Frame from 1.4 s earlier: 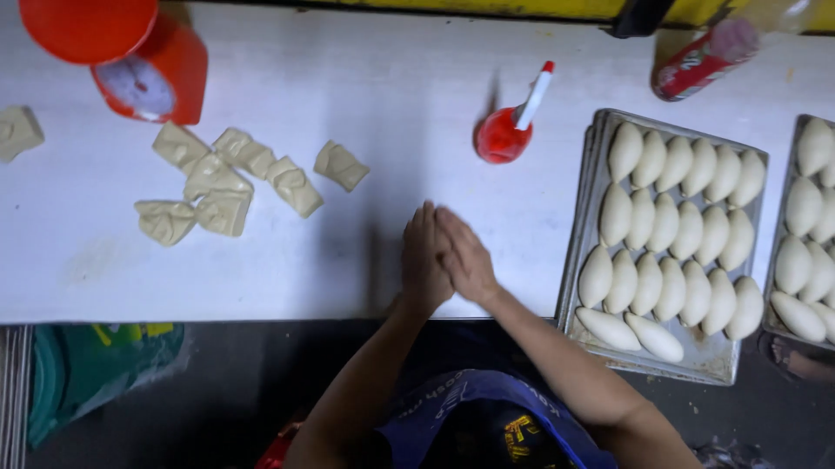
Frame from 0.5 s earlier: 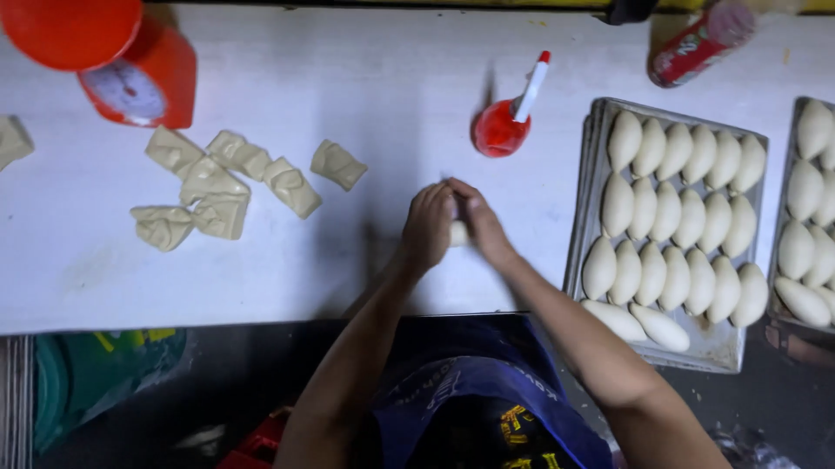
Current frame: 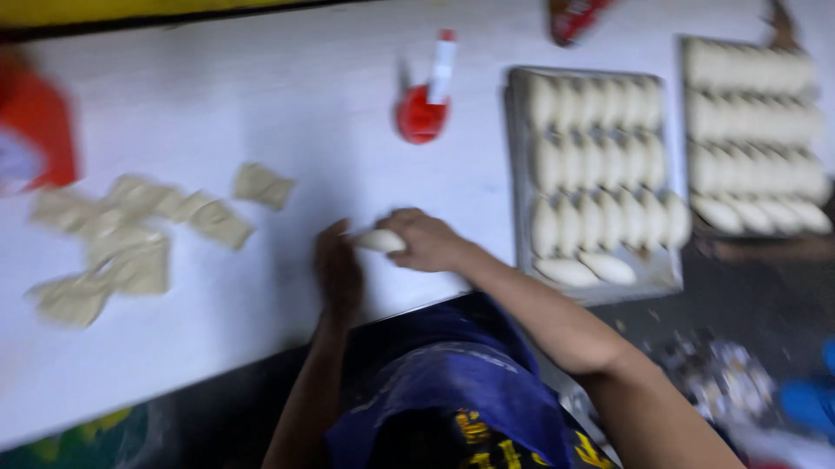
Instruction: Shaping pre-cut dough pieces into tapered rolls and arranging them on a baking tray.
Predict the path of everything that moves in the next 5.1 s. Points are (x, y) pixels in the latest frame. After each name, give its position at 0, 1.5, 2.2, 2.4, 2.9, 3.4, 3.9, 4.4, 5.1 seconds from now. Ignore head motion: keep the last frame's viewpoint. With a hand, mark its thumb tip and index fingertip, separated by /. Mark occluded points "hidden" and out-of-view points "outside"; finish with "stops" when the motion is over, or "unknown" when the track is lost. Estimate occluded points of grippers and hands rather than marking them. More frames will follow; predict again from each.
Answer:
tapered dough roll: (381, 241) (636, 264) (626, 262) (634, 264) (633, 265) (647, 266) (643, 265) (643, 265) (637, 263)
tapered dough roll: (608, 268) (608, 268) (608, 268) (608, 268) (620, 272) (619, 271) (619, 269) (619, 269) (630, 272)
left hand: (343, 237)/(351, 224) (432, 234)/(415, 222) (421, 241)/(406, 227) (437, 245)/(417, 231) (637, 283)/(642, 266) (650, 273)/(661, 253) (593, 256)/(592, 241) (562, 254)/(562, 241) (640, 287)/(646, 254)
right hand: (391, 256)/(377, 227) (657, 278)/(654, 250) (645, 283)/(649, 253) (657, 293)/(660, 255) (665, 292)/(669, 257) (676, 283)/(689, 259) (692, 213)/(696, 199) (696, 211)/(691, 205) (662, 276)/(670, 250)

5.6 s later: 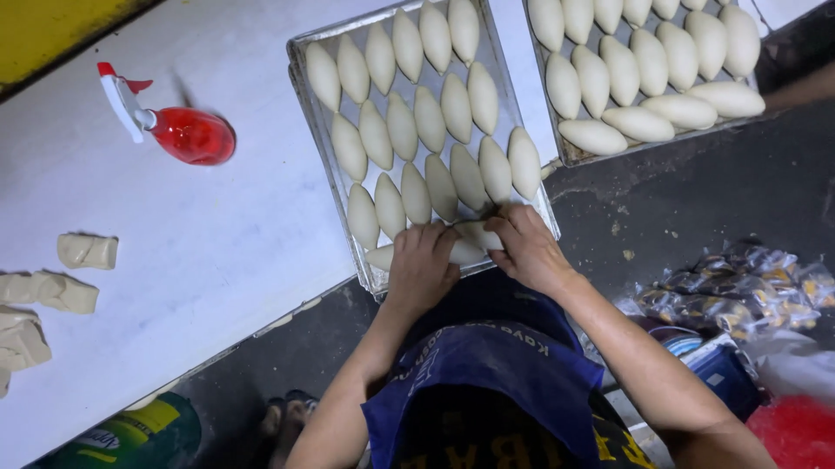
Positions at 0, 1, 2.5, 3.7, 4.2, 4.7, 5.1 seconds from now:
tapered dough roll: (480, 234) (497, 228) (501, 221) (402, 273) stops
tapered dough roll: (459, 249) (424, 251) (474, 235) (366, 295) stops
metal baking tray of dough rolls: (417, 137) (417, 137) (417, 137) (410, 139) (434, 134) stops
stack of empty metal baking trays: (412, 145) (412, 145) (412, 145) (403, 145) (430, 144) stops
left hand: (453, 258)/(456, 229) (399, 278)/(399, 253) (491, 262)/(475, 216) (344, 235)/(337, 226) (355, 302)/(362, 300) (373, 288)/(374, 292) (367, 280)/(376, 281)
right hand: (491, 243)/(487, 220) (439, 267)/(427, 235) (505, 247)/(510, 225) (552, 218)/(548, 206) (549, 203)/(552, 186) (549, 181)/(548, 169) (548, 181)/(549, 168)

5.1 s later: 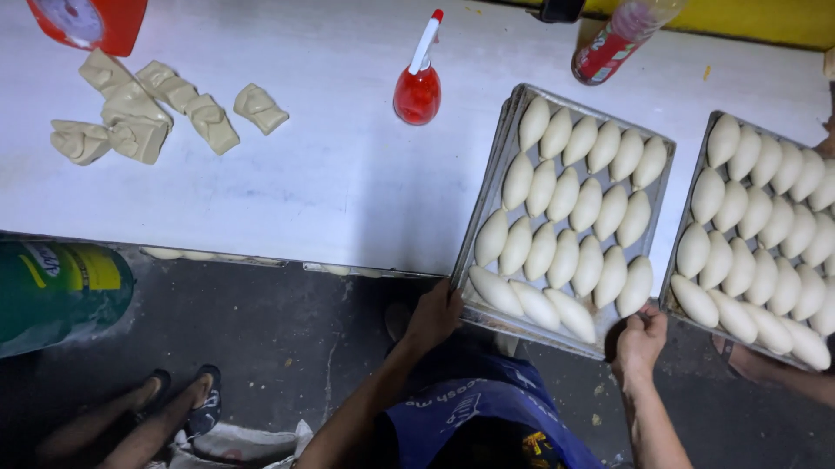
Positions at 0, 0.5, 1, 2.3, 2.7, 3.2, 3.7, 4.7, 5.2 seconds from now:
metal baking tray of dough rolls: (569, 219) (474, 217) (457, 213) (461, 214) (472, 217) (475, 213) (479, 212) (488, 234) (601, 219)
stack of empty metal baking trays: (561, 223) (475, 221) (457, 217) (465, 221) (470, 219) (458, 214) (460, 214) (480, 212) (480, 212)
left hand: (458, 292)/(455, 298) (378, 302)/(386, 306) (363, 306)/(358, 298) (368, 303)/(366, 286) (365, 304)/(363, 282) (368, 300)/(364, 280) (371, 297)/(376, 289) (391, 253)/(406, 265) (573, 245)/(552, 235)
right hand: (636, 315)/(642, 306) (565, 308)/(565, 285) (553, 302)/(554, 283) (831, 356)/(820, 356) (554, 299)/(553, 288) (542, 289)/(545, 291) (556, 281)/(558, 290) (637, 301)/(594, 309) (728, 368)/(694, 349)

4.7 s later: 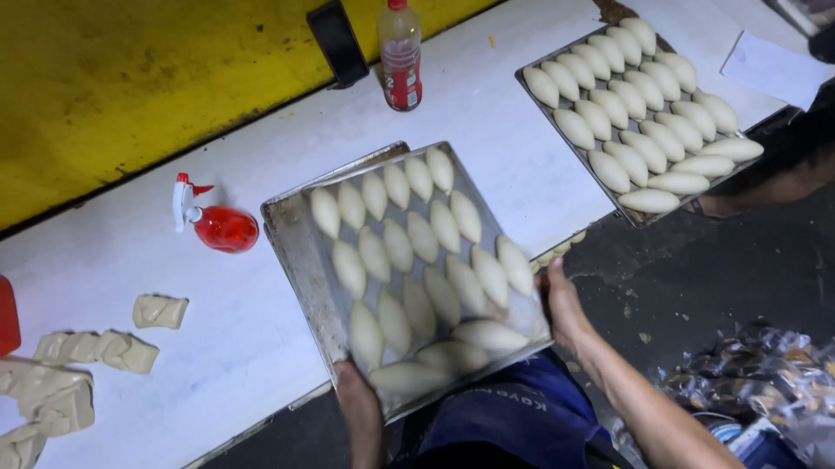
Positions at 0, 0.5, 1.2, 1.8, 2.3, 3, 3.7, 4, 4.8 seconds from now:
metal baking tray of dough rolls: (420, 274) (491, 204) (521, 177) stops
pre-cut dough piece: (159, 311) (159, 311) (159, 311) (159, 311) (159, 311) (159, 311) (165, 336) (130, 393) (186, 402)
left hand: (335, 361)/(362, 355) (464, 256)/(453, 253) (465, 255)/(452, 252) (362, 383)/(350, 381) (316, 403)/(316, 399) outside (156, 436)/(178, 424) (138, 382)/(161, 370) (139, 398)/(178, 401)
right hand: (556, 255)/(531, 283) (672, 249)/(640, 251) (587, 288)/(571, 306) (496, 313)/(516, 309) (456, 322)/(471, 311) (157, 347)/(151, 339) (167, 354)/(163, 327) outside/(93, 429) (189, 424)/(179, 391)

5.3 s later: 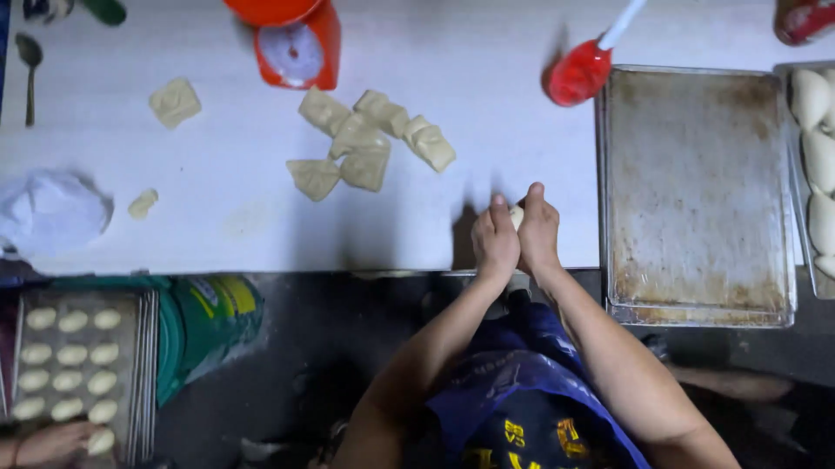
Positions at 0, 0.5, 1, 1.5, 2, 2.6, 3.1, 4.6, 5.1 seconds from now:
pre-cut dough piece: (517, 218) (524, 174) (515, 184) (513, 179) (514, 168) (514, 187) (512, 191) (495, 192) (509, 197)
left hand: (492, 189)/(509, 209) (514, 171)/(504, 183) (503, 180)/(491, 170) (513, 203)/(500, 164) (504, 213)/(506, 173) (514, 169)/(511, 158) (512, 162)/(513, 163) (503, 196)/(499, 190) (506, 192)/(500, 169)
right hand: (538, 184)/(514, 205) (518, 212)/(530, 194) (529, 191)/(535, 186) (529, 185)/(533, 174) (516, 224)/(509, 189) (510, 185)/(515, 170) (526, 152)/(522, 170) (512, 146)/(504, 177) (505, 137)/(500, 170)

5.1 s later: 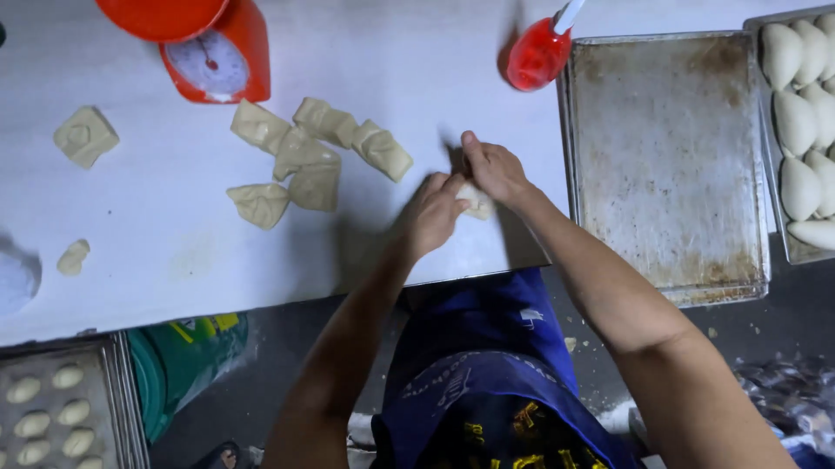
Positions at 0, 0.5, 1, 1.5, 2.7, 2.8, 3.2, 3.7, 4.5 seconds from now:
pre-cut dough piece: (472, 199) (471, 194) (480, 192) (477, 168) (479, 181) (478, 162) (480, 190) (483, 196) (496, 186)
left hand: (469, 195)/(461, 169) (470, 192)/(467, 164) (480, 181)/(470, 143) (475, 172)/(476, 140) (485, 182)/(484, 150) (479, 183)/(481, 149) (481, 196)/(483, 163) (480, 196)/(479, 168) (501, 187)/(508, 160)
right hand: (461, 135)/(462, 167) (471, 138)/(476, 154) (475, 125)/(481, 140) (488, 125)/(486, 137) (493, 136)/(491, 148) (489, 140)/(489, 151) (493, 150)/(492, 163) (497, 149)/(494, 157) (508, 180)/(501, 144)

